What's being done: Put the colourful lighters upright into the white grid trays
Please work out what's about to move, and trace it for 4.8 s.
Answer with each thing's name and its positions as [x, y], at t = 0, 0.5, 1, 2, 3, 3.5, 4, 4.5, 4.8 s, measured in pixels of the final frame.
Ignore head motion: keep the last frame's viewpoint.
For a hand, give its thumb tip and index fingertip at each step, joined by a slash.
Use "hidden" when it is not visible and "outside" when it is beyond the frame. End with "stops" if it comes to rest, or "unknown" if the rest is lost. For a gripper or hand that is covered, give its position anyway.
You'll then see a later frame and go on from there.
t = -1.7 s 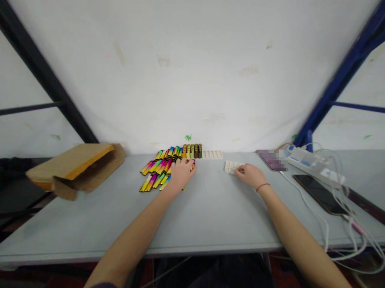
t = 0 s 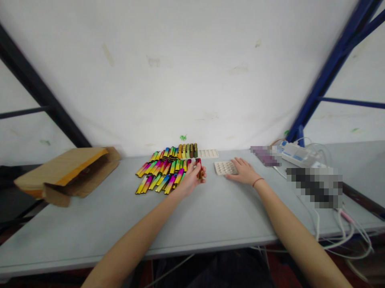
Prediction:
white grid tray: [226, 168] [219, 175] [220, 175] [219, 175] [219, 178] [215, 177] stops
red and gold lighter: [199, 168] [194, 172] [191, 170] [199, 167] [223, 165] stops
magenta and gold lighter: [188, 164] [188, 164] [188, 164] [188, 164] [188, 164] [188, 164] [194, 165] [199, 162] [202, 165]
left hand: [203, 162]/[200, 166] [193, 159]/[197, 170] [189, 161]/[193, 171] [201, 161]/[201, 165] [223, 165]/[225, 165] [189, 160]/[187, 163] [192, 166]/[194, 167] [203, 162]/[201, 160] [205, 161]/[205, 161]
right hand: [227, 176]/[229, 162] [224, 184]/[224, 165] [226, 183]/[225, 168] [226, 184]/[224, 169] [222, 186]/[221, 171] stops

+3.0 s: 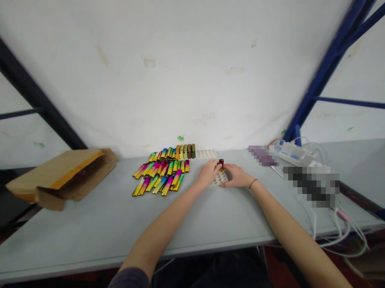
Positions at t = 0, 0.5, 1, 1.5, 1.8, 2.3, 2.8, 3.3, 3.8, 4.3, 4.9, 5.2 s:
magenta and gold lighter: [187, 166] [187, 166] [192, 166] [197, 163] [199, 166] [199, 170] [198, 170] [197, 170] [196, 169] [199, 169] [203, 168] [206, 169]
left hand: [221, 165]/[223, 165] [187, 161]/[185, 164] [190, 167]/[192, 168] [201, 162]/[199, 161] [203, 162]/[203, 162] [197, 156]/[202, 167] [198, 160]/[200, 168] [198, 160]/[200, 168] [194, 155]/[199, 166] [198, 158]/[203, 165] [207, 165]/[206, 165] [213, 167]/[212, 164]

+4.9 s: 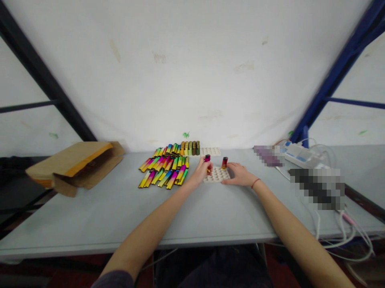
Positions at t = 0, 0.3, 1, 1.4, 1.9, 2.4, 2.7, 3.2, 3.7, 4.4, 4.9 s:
magenta and gold lighter: [208, 164] [211, 165] [220, 166] [220, 164] [221, 164] stops
purple and gold lighter: [180, 175] [180, 175] [180, 175] [180, 175] [180, 175] [179, 176] [178, 176] [193, 158] [198, 163] [196, 164] [213, 166]
left hand: [211, 162]/[210, 162] [216, 164]/[215, 162] [223, 168]/[223, 163] [222, 167]/[220, 163] [222, 168]/[220, 167] [203, 166]/[199, 168] [187, 170]/[180, 170] [201, 157]/[196, 160] [198, 152]/[200, 162] [194, 154]/[196, 164] [217, 163]/[217, 163]

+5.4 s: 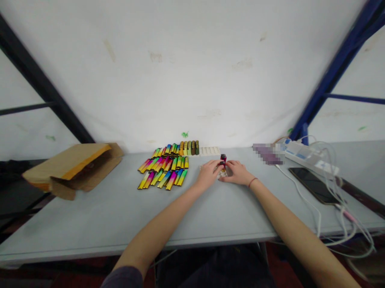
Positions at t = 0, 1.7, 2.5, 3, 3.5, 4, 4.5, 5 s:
green and gold lighter: [182, 178] hidden [193, 164] [192, 165] [202, 164] [222, 168] stops

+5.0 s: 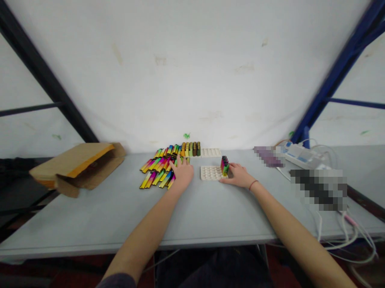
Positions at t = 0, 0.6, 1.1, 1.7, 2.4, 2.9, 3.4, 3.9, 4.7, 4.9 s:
iridescent gold lighter: [188, 162] [192, 158] [197, 166] [193, 165] [196, 164] [214, 169] [223, 171] stops
left hand: [191, 165]/[192, 161] [196, 158]/[197, 159] [193, 152]/[200, 163] [191, 157]/[194, 165] [193, 155]/[198, 162] [219, 169]/[221, 166] [225, 173]/[227, 167] [224, 172]/[226, 167] [181, 172]/[173, 176] [179, 178]/[171, 179]

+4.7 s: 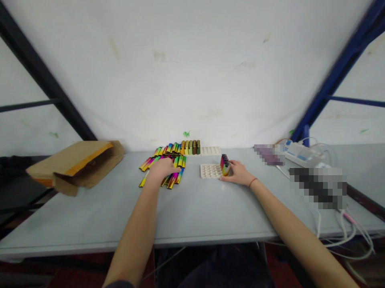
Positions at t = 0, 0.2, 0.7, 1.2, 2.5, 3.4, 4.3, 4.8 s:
pink and gold lighter: [173, 180] [174, 180] [179, 177] [183, 165] [193, 164] [203, 154] [217, 161] [217, 159]
left hand: [181, 170]/[173, 174] [179, 177]/[171, 177] [183, 174]/[179, 171] [186, 164]/[187, 168] [191, 156]/[194, 165] [207, 150]/[207, 151] [216, 159]/[219, 155] [199, 163]/[198, 163]

